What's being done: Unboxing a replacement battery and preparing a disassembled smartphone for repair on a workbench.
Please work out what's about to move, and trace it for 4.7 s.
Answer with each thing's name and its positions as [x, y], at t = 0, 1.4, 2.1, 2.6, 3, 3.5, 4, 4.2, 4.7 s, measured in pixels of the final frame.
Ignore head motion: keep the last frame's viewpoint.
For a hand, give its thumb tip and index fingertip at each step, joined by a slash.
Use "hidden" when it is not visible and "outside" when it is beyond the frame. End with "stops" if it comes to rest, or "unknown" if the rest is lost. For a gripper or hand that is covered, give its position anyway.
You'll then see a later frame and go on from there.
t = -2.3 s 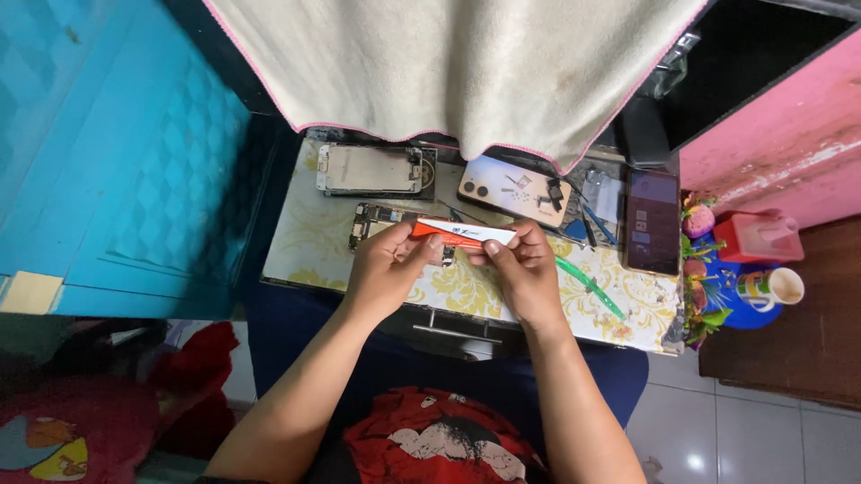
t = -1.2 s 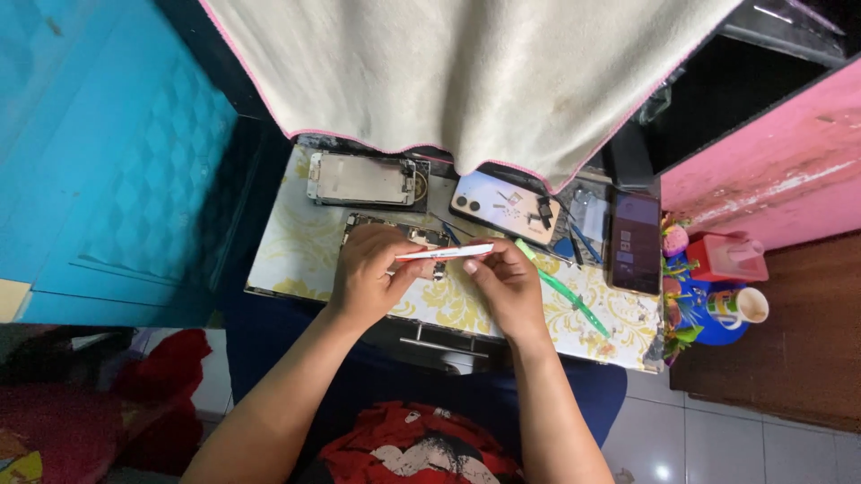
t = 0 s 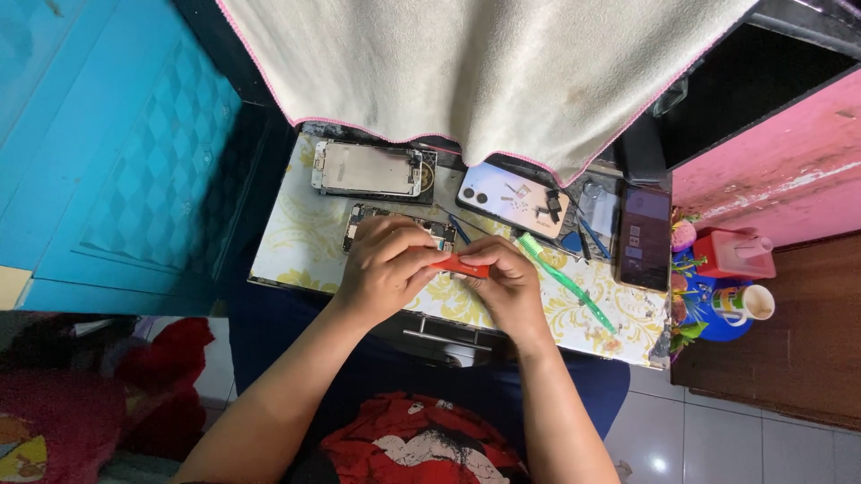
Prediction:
orange and white battery package: [451, 263] [454, 259] [438, 257] [436, 257] [437, 257] [434, 254] [426, 249] [398, 237] [401, 264]
left hand: [443, 260]/[442, 255] [447, 266]/[448, 239] [434, 265]/[426, 249] [422, 256]/[419, 249] [425, 259]/[419, 251] [428, 257]/[414, 250] [419, 256]/[405, 249] [422, 257]/[394, 240] [410, 256]/[396, 235]
right hand: [454, 273]/[462, 263] [458, 269]/[460, 264] [610, 234]/[590, 232] [816, 54]/outside [786, 32]/[798, 13] [806, 11]/[794, 19] [834, 23]/[830, 25] [674, 160]/[671, 171] [511, 272]/[509, 276]

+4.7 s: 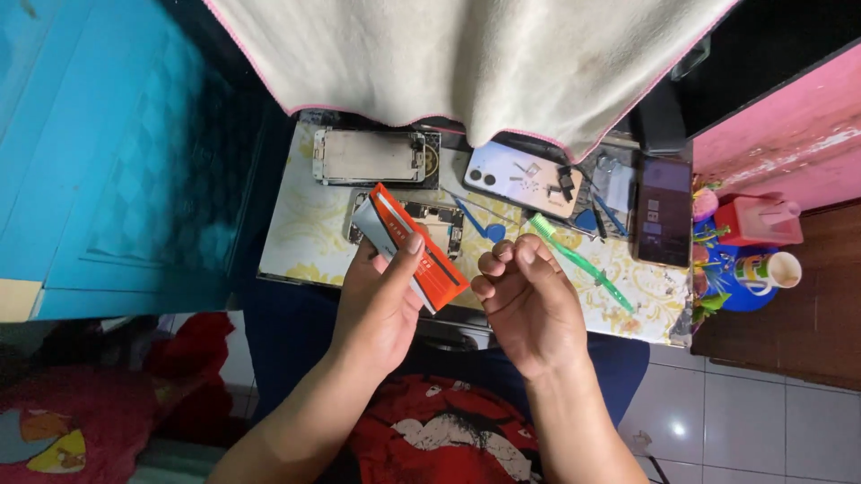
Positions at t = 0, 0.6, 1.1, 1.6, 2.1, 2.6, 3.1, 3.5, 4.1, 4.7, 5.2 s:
orange and white battery package: [409, 249] [402, 209] [406, 227] [407, 230] [408, 207] [411, 212] [397, 195] [412, 214] [445, 213] stops
left hand: [418, 241]/[402, 219] [383, 174]/[413, 150] [353, 187]/[443, 147] [345, 192]/[437, 150] [368, 172]/[436, 134] [403, 199]/[440, 156] [410, 227]/[402, 137] [401, 188]/[409, 163] [465, 237]/[425, 175] [467, 233]/[426, 176] [450, 214]/[441, 197]
right hand: [523, 252]/[521, 257] [504, 265]/[518, 272] [439, 331]/[450, 339] [431, 340]/[442, 343] [432, 313]/[448, 316] [508, 289]/[522, 293] [532, 283]/[540, 287] [521, 273]/[520, 271] [538, 280]/[542, 274] [540, 285]/[544, 278] [535, 288]/[541, 284]

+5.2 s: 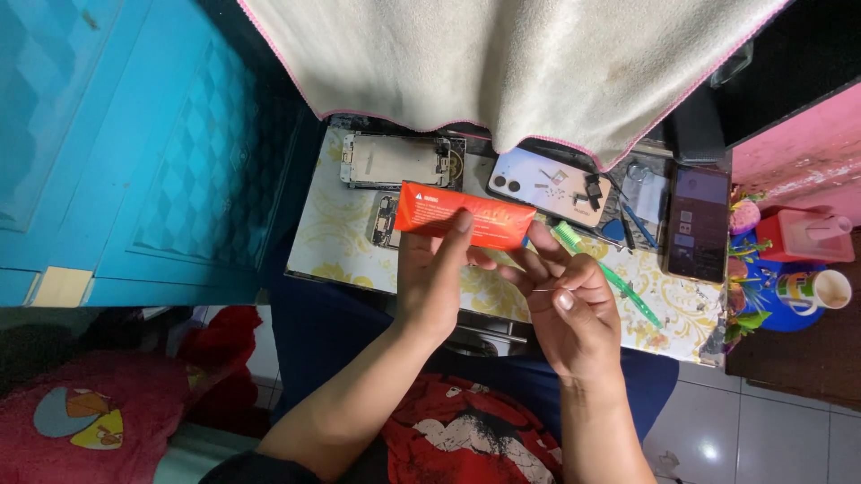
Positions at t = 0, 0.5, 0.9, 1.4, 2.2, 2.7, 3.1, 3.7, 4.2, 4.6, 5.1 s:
orange and white battery package: [464, 216] [463, 214] [473, 207] [428, 227] [411, 227] [421, 235] [416, 234] [412, 231] [420, 227] [421, 226] [410, 217]
thin metal blade: [545, 290] [541, 288] [539, 294] [502, 332] [500, 331] hidden hidden hidden hidden hidden hidden
left hand: [473, 219]/[465, 202] [421, 221]/[464, 191] [464, 218]/[418, 165] [356, 200]/[450, 159] [344, 206]/[407, 146] [353, 214]/[412, 154] [350, 214]/[405, 156] [359, 212]/[402, 152] [373, 209]/[411, 149] [374, 205]/[413, 149] [441, 246]/[396, 145]
right hand: [556, 296]/[562, 293] [553, 299]/[559, 293] [549, 300]/[558, 297] [509, 330]/[516, 332] [508, 315]/[517, 319] [448, 340]/[466, 345] [444, 344]/[459, 348] [443, 338]/[454, 336] [449, 331]/[465, 332] [449, 329]/[464, 330] [491, 331]/[506, 334]

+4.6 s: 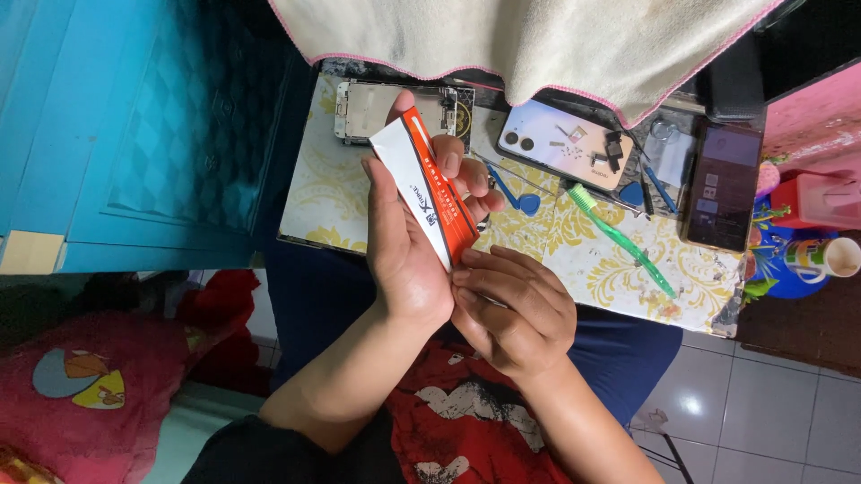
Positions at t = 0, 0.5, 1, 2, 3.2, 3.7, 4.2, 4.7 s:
orange and white battery package: [424, 190] [411, 179] [408, 180] [412, 194] [407, 199] [392, 200] [383, 207] [418, 187]
thin metal blade: hidden hidden hidden hidden hidden [541, 251] [494, 284] [503, 305]
left hand: [369, 164]/[414, 99] [446, 213]/[394, 93] [455, 216]/[391, 89] [350, 168]/[428, 105] [373, 160]/[413, 184] [328, 160]/[397, 193] [343, 156]/[393, 129] [410, 173]/[410, 149]
right hand: [453, 304]/[470, 305] [499, 306]/[515, 310] [467, 290]/[490, 304] [455, 317]/[478, 321] [615, 219]/[629, 226] [543, 251]/[552, 258] [491, 288]/[502, 293] [497, 312]/[512, 319]

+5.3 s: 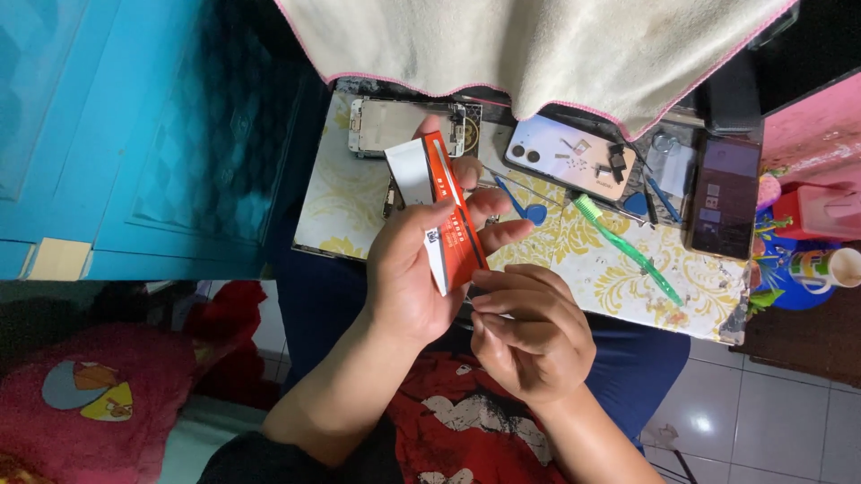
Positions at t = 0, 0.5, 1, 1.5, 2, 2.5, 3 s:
orange and white battery package: [436, 212] [429, 211] [423, 201] [419, 196] [418, 198] stops
left hand: [450, 205]/[445, 123] [449, 200]/[419, 120] [438, 196]/[408, 115] [436, 192]/[405, 113] [436, 193]/[400, 117] [440, 196]/[398, 126] [437, 201]/[393, 131]
right hand: [477, 319]/[492, 327] [473, 326]/[493, 335] [467, 309]/[482, 316] [459, 298]/[479, 311] [457, 294]/[479, 313] [458, 297]/[481, 316] [464, 296]/[486, 317]

